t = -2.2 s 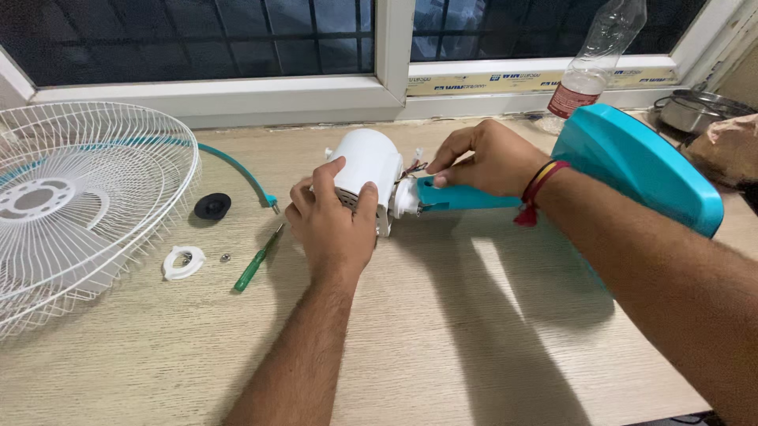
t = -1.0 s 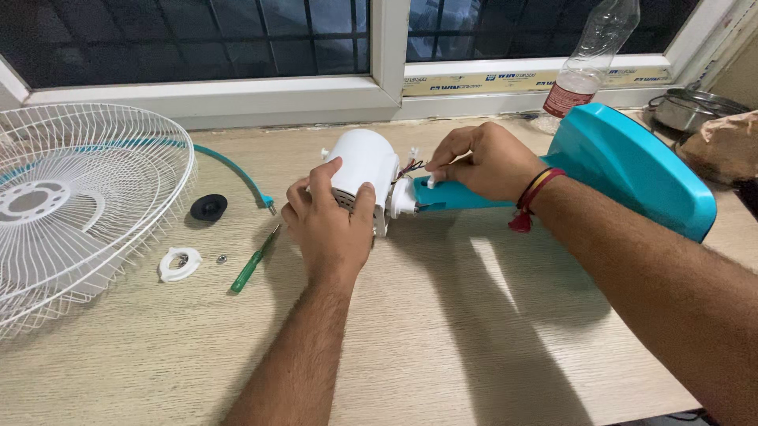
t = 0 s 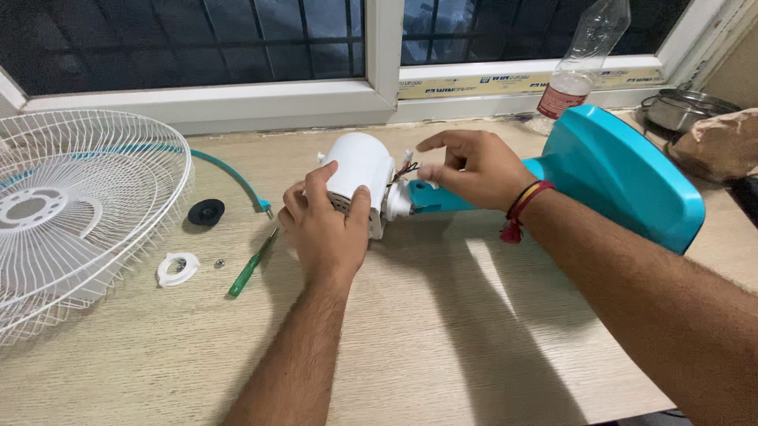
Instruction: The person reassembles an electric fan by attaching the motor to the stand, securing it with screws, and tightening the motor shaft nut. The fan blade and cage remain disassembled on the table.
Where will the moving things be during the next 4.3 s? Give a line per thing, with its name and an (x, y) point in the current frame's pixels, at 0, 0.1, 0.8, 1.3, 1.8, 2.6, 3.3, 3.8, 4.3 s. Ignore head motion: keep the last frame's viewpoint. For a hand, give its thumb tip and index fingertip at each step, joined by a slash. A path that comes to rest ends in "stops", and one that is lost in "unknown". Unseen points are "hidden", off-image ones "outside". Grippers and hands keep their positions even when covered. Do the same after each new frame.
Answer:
teal fan stand with white motor: (456, 201) (457, 195) (455, 199) (467, 182) (464, 185) (469, 176) (472, 180) stops
white wing knob bolt: (431, 181) (429, 174) (431, 179) (428, 160) (430, 159) (433, 150) stops
left hand: (364, 197)/(330, 169) (363, 198)/(329, 170) (366, 253)/(310, 171) (324, 198)/(309, 160) (322, 186)/(326, 161) (317, 168)/(321, 148) (318, 179)/(323, 156) stops
right hand: (424, 176)/(429, 155) (433, 143)/(432, 141) (463, 214)/(431, 166) (463, 201)/(430, 149) (463, 208)/(432, 151) (465, 198)/(436, 139) (457, 172)/(439, 143) (447, 144)/(412, 149) (424, 124)/(418, 127)

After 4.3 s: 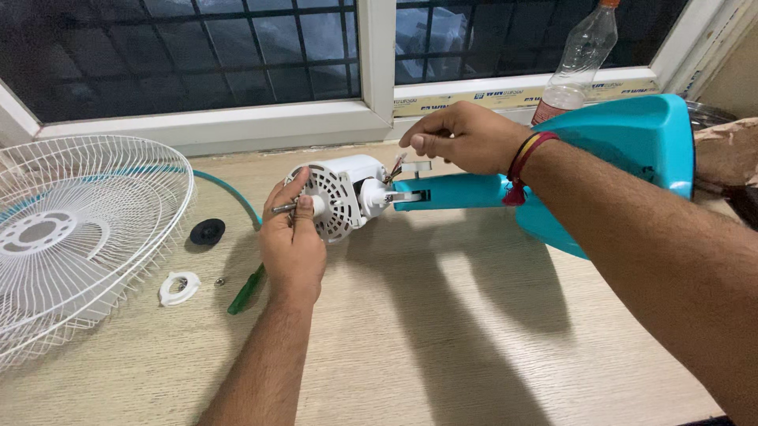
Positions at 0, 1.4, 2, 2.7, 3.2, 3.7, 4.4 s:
teal fan stand with white motor: (462, 192) (473, 208) (471, 210) (462, 205) (451, 189) (436, 203) (428, 211)
white wing knob bolt: (416, 167) (432, 185) (435, 185) (426, 171) (426, 171) hidden hidden
left hand: (305, 199)/(314, 176) (336, 208)/(337, 182) (333, 214)/(334, 188) (334, 219)/(331, 192) (308, 156)/(317, 156) (326, 120)/(320, 145) (347, 129)/(341, 143)
right hand: (409, 143)/(406, 145) (438, 173)/(414, 157) (445, 175)/(427, 174) (464, 232)/(441, 155) (452, 211)/(421, 157) (447, 227)/(415, 184) (417, 244)/(416, 199)

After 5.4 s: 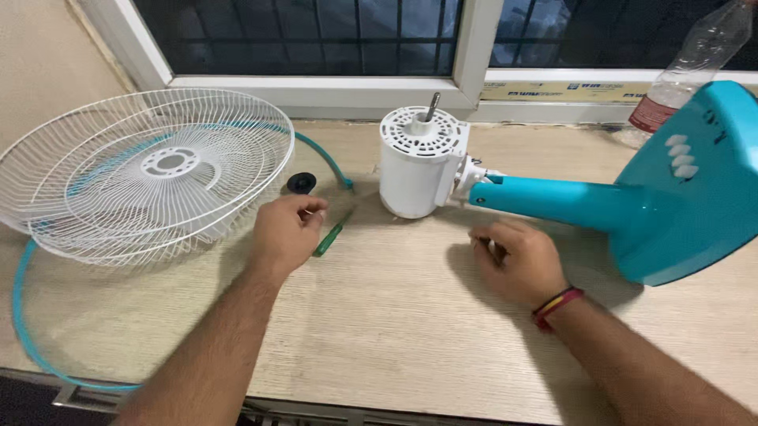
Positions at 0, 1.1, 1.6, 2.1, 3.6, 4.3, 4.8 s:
teal fan stand with white motor: (539, 199) (539, 199) (539, 199) (550, 195) (525, 172) (585, 171) (528, 178)
small metal screw: hidden hidden (488, 235) (506, 214) (513, 187) (504, 167) (498, 154)
left hand: (322, 215)/(325, 204) (423, 217)/(421, 207) (473, 228)/(479, 220) (479, 191)/(487, 184) (478, 172)/(479, 167) (477, 181)/(484, 184) (482, 183)/(486, 184)
right hand: (476, 246)/(474, 238) (484, 237)/(482, 234) (495, 233)/(492, 226) (512, 219)/(515, 214) (516, 189)/(514, 185) (497, 175)/(500, 176) (508, 152)/(508, 151)

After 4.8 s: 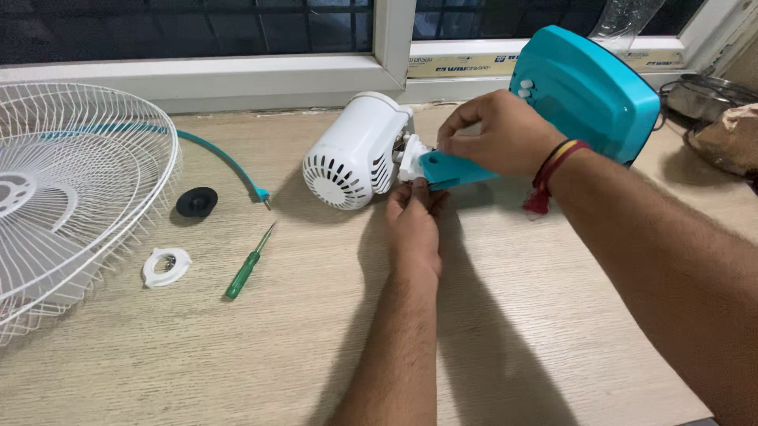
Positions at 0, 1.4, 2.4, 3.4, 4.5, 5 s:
teal fan stand with white motor: (468, 170) (471, 180) (468, 165) (461, 166) (469, 175) (473, 189)
right hand: (445, 144)/(444, 143) (444, 160)/(445, 157) (446, 170)/(441, 160) (443, 174)/(437, 165) (429, 170)/(450, 172) (430, 180)/(445, 183)

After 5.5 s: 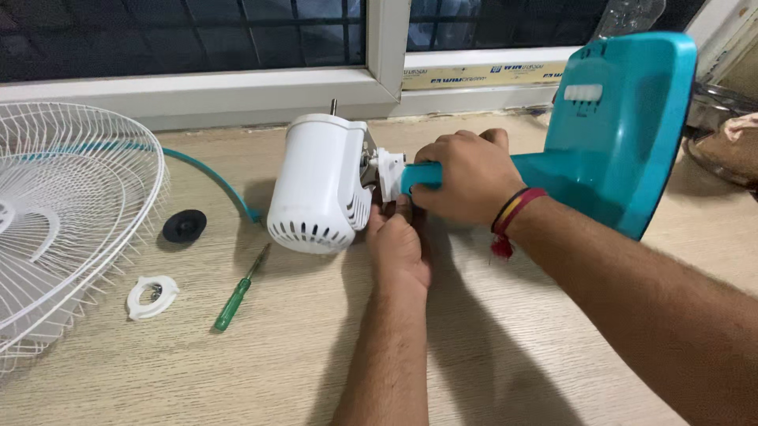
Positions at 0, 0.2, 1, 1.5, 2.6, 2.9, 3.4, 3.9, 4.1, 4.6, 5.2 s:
teal fan stand with white motor: (432, 175) (436, 177) (436, 174) (440, 185) (536, 178) (544, 187) (522, 186) (462, 192) (458, 190) (494, 188) (524, 185)
left hand: (405, 196)/(395, 182) (406, 194)/(398, 178) (413, 202)/(404, 178) (307, 124)/(273, 95) (338, 154)/(336, 137) (323, 206)/(334, 207) (317, 251)/(328, 249) (344, 259)/(345, 254) (413, 269)/(411, 256) (406, 204)/(432, 202) (408, 194)/(433, 190)
right hand: (421, 196)/(425, 172) (424, 196)/(428, 166) (425, 198)/(432, 166) (430, 212)/(440, 170) (438, 196)/(443, 141) (440, 202)/(448, 145) (437, 210)/(440, 141) (446, 217)/(431, 154) (443, 214)/(434, 169) (446, 222)/(430, 184) (443, 223)/(431, 187)

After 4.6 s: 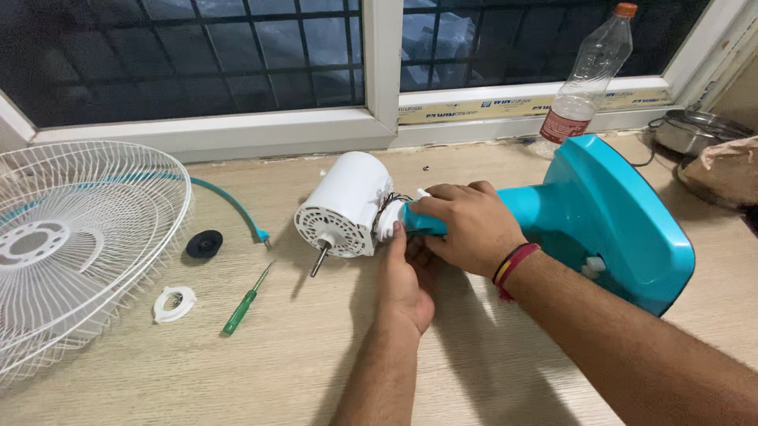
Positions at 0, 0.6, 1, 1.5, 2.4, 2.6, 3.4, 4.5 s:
teal fan stand with white motor: (474, 211) (499, 208) (463, 216) (459, 213) (453, 217) (436, 217) (491, 217) (481, 214)
small metal nut: (426, 167) (426, 167) (424, 167) (422, 167) (424, 113) hidden hidden hidden
left hand: (397, 226)/(422, 224) (399, 217)/(422, 213) (399, 213)/(423, 212) (396, 207)/(423, 206) (395, 214)/(421, 211) (392, 219)/(423, 216) (406, 231)/(418, 204) (411, 234)/(419, 206)
right hand: (431, 241)/(415, 208) (428, 242)/(417, 211) (426, 173)/(419, 159) (429, 183)/(416, 163) (423, 113)/(415, 112) (436, 193)/(432, 195) (422, 235)/(423, 231) (425, 238)/(427, 229)

